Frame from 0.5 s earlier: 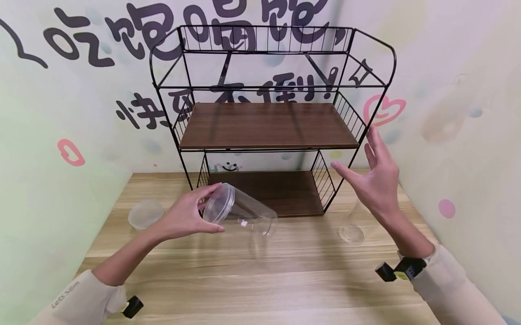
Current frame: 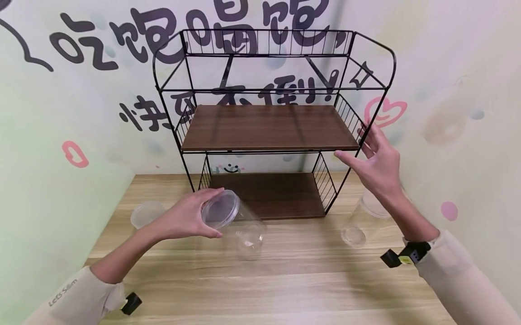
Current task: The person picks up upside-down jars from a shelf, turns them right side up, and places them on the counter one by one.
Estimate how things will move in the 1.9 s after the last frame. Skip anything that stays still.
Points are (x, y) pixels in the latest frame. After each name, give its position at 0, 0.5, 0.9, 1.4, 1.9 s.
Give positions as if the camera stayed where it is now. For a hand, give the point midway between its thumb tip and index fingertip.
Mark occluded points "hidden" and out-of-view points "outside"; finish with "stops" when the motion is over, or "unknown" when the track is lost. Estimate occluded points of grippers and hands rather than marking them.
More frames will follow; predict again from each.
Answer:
clear plastic jar with lid: (234, 222) (233, 228) (235, 232) (240, 233) (240, 232)
left hand: (223, 212) (225, 217) (229, 221) (239, 223) (239, 224)

